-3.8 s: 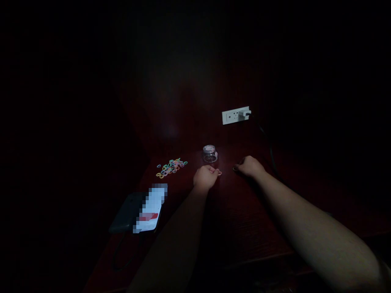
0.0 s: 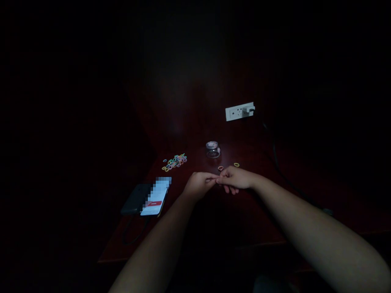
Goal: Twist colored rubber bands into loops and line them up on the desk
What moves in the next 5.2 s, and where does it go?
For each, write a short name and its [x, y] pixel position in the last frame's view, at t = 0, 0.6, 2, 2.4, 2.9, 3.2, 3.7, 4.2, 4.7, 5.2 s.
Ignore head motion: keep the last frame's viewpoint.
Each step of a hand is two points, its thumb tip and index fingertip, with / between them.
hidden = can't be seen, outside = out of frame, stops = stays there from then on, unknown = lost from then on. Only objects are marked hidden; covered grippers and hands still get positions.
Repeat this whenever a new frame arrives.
left hand: [218, 181]/[221, 180] [218, 181]/[218, 180] [212, 176]/[211, 175] stops
right hand: [215, 182]/[222, 187] [215, 179]/[219, 186] [216, 179]/[215, 178] [215, 176]/[218, 180] [215, 174]/[216, 178] [215, 176]/[217, 178] [214, 177]/[217, 178] [215, 176]/[217, 177] [215, 178]/[218, 179] [215, 175]/[218, 177]

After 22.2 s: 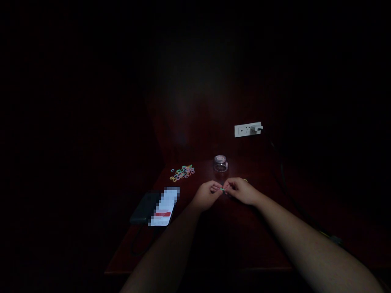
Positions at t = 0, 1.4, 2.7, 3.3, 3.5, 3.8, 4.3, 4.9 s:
green rubber band: [223, 190] [224, 190] [223, 187] [224, 190] [223, 191] [221, 189] [215, 184] hidden
left hand: [223, 191]/[223, 189] [224, 191]/[222, 190] [224, 193]/[221, 190] [226, 195]/[225, 190] [225, 193]/[223, 190] [224, 191]/[222, 189] [217, 187]/[214, 185] [223, 195]/[219, 182]
right hand: [225, 190]/[225, 192] [226, 192]/[226, 192] [225, 191]/[226, 191] [225, 190]/[227, 193] [237, 175]/[236, 179] [252, 164]/[248, 168] [248, 171]/[246, 172] [224, 193]/[227, 180]

